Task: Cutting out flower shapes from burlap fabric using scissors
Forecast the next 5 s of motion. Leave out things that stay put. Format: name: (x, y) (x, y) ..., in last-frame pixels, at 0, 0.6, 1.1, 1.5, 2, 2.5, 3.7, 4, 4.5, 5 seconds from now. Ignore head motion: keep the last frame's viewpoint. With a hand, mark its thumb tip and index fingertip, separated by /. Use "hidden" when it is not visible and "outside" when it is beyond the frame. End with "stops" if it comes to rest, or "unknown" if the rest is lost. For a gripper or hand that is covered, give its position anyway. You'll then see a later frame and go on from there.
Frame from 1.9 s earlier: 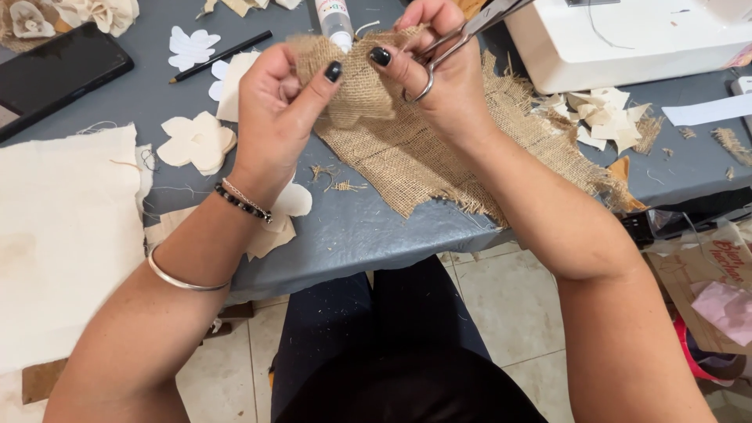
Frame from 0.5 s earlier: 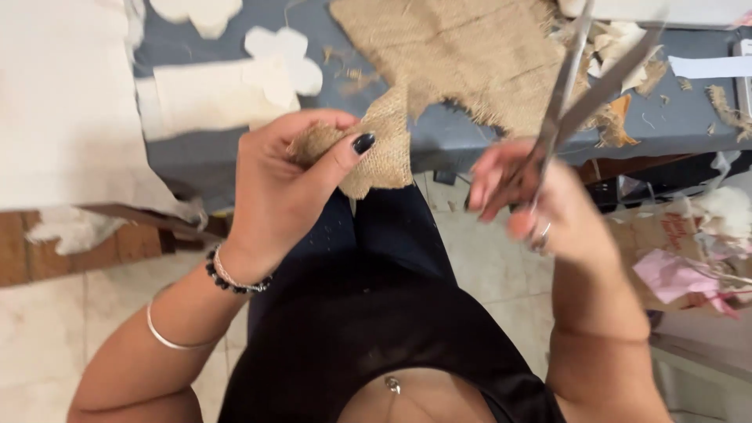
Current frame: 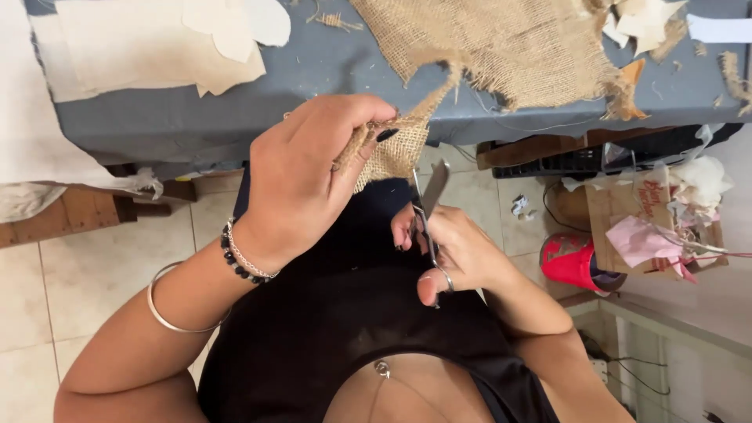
metal scissors: (424, 215) (414, 208) (407, 206) (408, 207) (415, 207) (414, 176) (422, 165) (427, 178) (434, 180) (436, 175)
small burlap flower piece: (385, 148) (372, 157) (363, 159) (359, 161) (378, 165) (395, 149) (390, 137) (386, 143) (392, 158) (375, 148)
left hand: (369, 125)/(381, 118) (362, 130)/(376, 122) (325, 139)/(373, 125) (313, 137)/(375, 123) (372, 135)/(383, 123) (379, 136)/(381, 122) (381, 124)/(378, 111) (382, 130)/(384, 112) (391, 150)/(404, 131) (380, 139)/(396, 124)
right hand: (432, 294)/(403, 243) (405, 280)/(406, 243) (396, 277)/(409, 247) (400, 281)/(413, 251) (410, 283)/(406, 251) (398, 265)/(391, 224) (389, 249)/(408, 222) (401, 255)/(420, 229) (417, 263)/(412, 222) (417, 256)/(429, 225)

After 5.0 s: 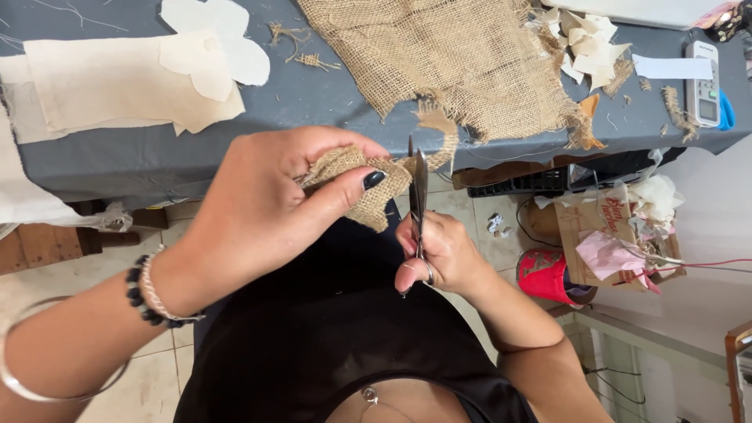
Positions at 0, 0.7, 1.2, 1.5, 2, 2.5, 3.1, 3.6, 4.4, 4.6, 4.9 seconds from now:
metal scissors: (418, 202) (420, 210) (416, 211) (417, 212) (420, 216) (503, 192) (477, 185) (430, 218) (407, 225) stops
small burlap flower piece: (362, 182) (371, 188) (371, 185) (373, 184) (375, 179) (389, 211) (365, 189) (385, 198) (367, 200) (364, 197) (353, 190)
left hand: (367, 174)/(381, 159) (378, 181)/(384, 175) (374, 171)/(326, 202) (377, 178)/(385, 143) (369, 179)/(393, 118) (376, 212)/(420, 170) (381, 225)/(375, 181) (391, 206)/(399, 195) (365, 196)/(386, 190) (362, 193)/(379, 180) (352, 188)/(364, 168)
right hand: (403, 283)/(413, 250) (412, 293)/(413, 252) (411, 290)/(421, 254) (409, 292)/(423, 258) (410, 291)/(425, 261) (412, 238)/(420, 199) (395, 218)/(406, 203) (427, 290)/(390, 242) (410, 301)/(395, 264) (404, 300)/(399, 264) (400, 298)/(411, 265)

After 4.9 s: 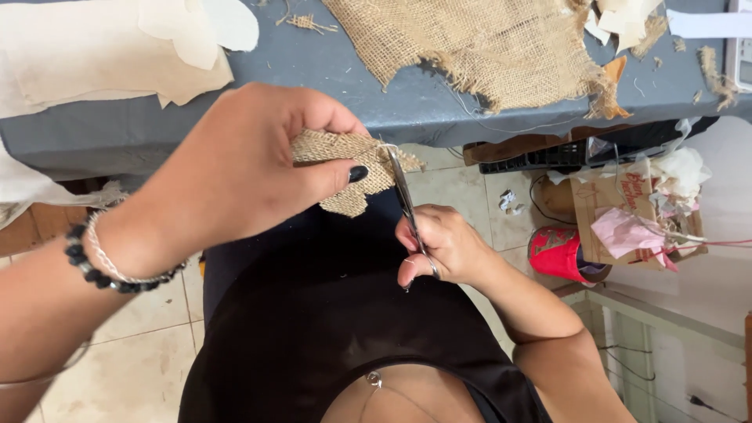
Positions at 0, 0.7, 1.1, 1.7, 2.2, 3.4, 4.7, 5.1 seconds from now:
metal scissors: (407, 206) (409, 214) (439, 224) (498, 170) (508, 164) (421, 167) (405, 166) (450, 173)
small burlap flower piece: (350, 167) (334, 170) (330, 170) (367, 195) (350, 173) (377, 133) (364, 137) (372, 135)
left hand: (348, 165)/(363, 143) (319, 159)/(346, 137) (326, 166)/(348, 134) (376, 209)/(378, 173) (373, 180)/(375, 171) (396, 128)/(394, 120) (381, 141)/(382, 133) (402, 140)/(398, 130)
right hand: (403, 279)/(416, 246) (414, 281)/(428, 248) (450, 302)/(416, 249) (403, 199)/(445, 192) (414, 184)/(449, 181) (435, 263)/(395, 225) (382, 252)/(385, 215) (429, 261)/(415, 218)

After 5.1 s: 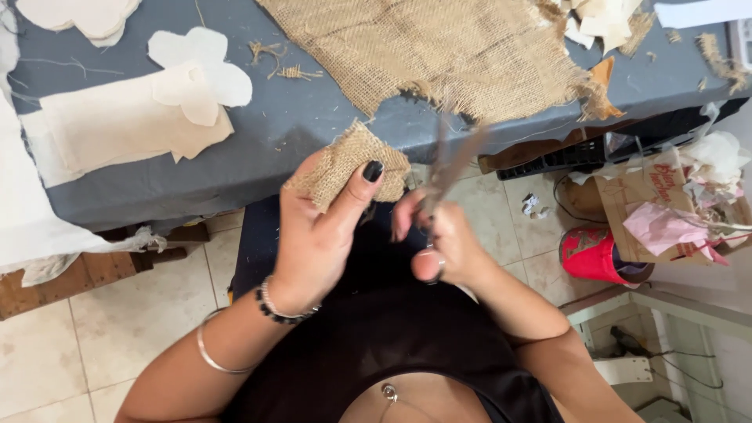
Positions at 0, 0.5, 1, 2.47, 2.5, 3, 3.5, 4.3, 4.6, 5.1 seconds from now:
metal scissors: (436, 190) (466, 172) (395, 225) (388, 216) (388, 214) (389, 175) (389, 166) (428, 207) (450, 187) (470, 169)
small burlap flower piece: (350, 167) (356, 199) (342, 179) (330, 173) (330, 175) (349, 175) (346, 172) (342, 183) (358, 219) (360, 191)
left hand: (378, 168)/(374, 159) (371, 194)/(375, 188) (353, 185)/(313, 189) (344, 178)/(331, 190) (345, 179)/(338, 187) (367, 172)/(359, 171) (367, 169)/(360, 153) (359, 190)/(354, 179) (359, 229)/(353, 229) (377, 242)/(368, 196)
right hand: (422, 277)/(410, 236) (388, 220)/(400, 203) (398, 308)/(386, 254) (390, 293)/(387, 254) (390, 293)/(384, 254) (378, 281)/(372, 236) (373, 273)/(385, 240) (421, 278)/(433, 248) (403, 247)/(398, 205) (396, 204)/(413, 202)

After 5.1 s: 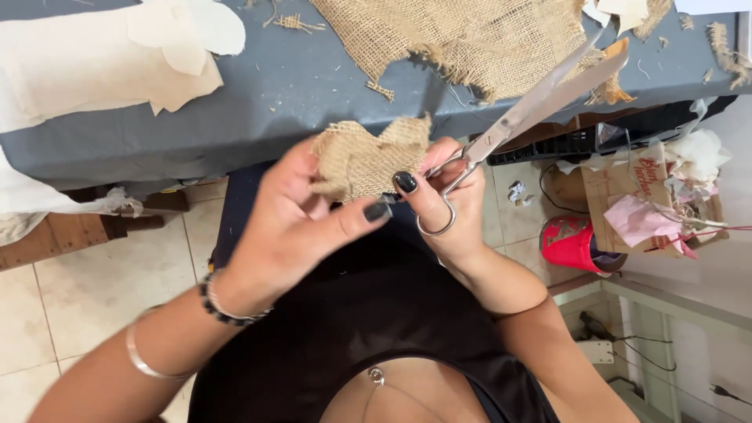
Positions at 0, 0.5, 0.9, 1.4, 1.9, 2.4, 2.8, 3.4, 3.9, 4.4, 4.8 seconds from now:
metal scissors: (484, 143) (403, 191) (390, 190) (388, 182) (387, 180) (385, 158) (390, 152) (398, 155) (399, 162) (409, 176) (408, 169)
small burlap flower piece: (368, 159) (343, 140) (336, 134) (328, 126) (336, 139) (338, 139) (336, 141) (347, 145) (334, 141) (339, 139) (341, 149)
left hand: (386, 213)/(379, 163) (356, 153)/(329, 175) (354, 143)/(319, 168) (342, 138)/(317, 148) (353, 147)/(346, 136) (351, 139)/(361, 127) (366, 122)/(362, 137) (370, 139)/(365, 160) (354, 130)/(348, 118) (354, 143)/(369, 120) (353, 150)/(364, 127)
right hand: (402, 176)/(421, 175) (401, 275)/(376, 223) (381, 279)/(378, 234) (374, 263)/(392, 230) (381, 270)/(374, 228) (381, 264)/(371, 224) (371, 260)/(374, 223) (377, 260)/(379, 215) (379, 254)/(392, 221) (402, 267)/(399, 217) (395, 256)/(404, 219)

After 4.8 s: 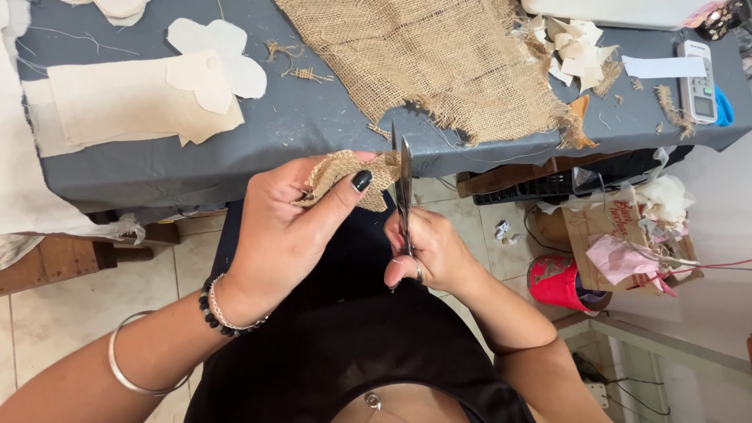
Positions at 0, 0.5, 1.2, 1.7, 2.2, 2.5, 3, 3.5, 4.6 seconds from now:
metal scissors: (404, 200) (406, 200) (412, 218) (403, 224) (403, 219) (402, 222) (448, 207) outside outside
small burlap flower piece: (350, 179) (348, 174) (342, 172) (349, 184) (348, 182) (347, 185) (334, 155) outside outside
left hand: (360, 179)/(370, 161) (359, 177)/(371, 159) (337, 175)/(308, 197) (340, 190)/(278, 177) (342, 185)/(292, 199) (343, 191)/(290, 193) (337, 169)/(289, 162) outside outside
right hand: (393, 279)/(400, 246) (397, 279)/(410, 247) (411, 288)/(427, 258) (411, 300)/(402, 258) (405, 294)/(409, 259) (406, 295)/(413, 261) (447, 289)/(415, 230) outside outside

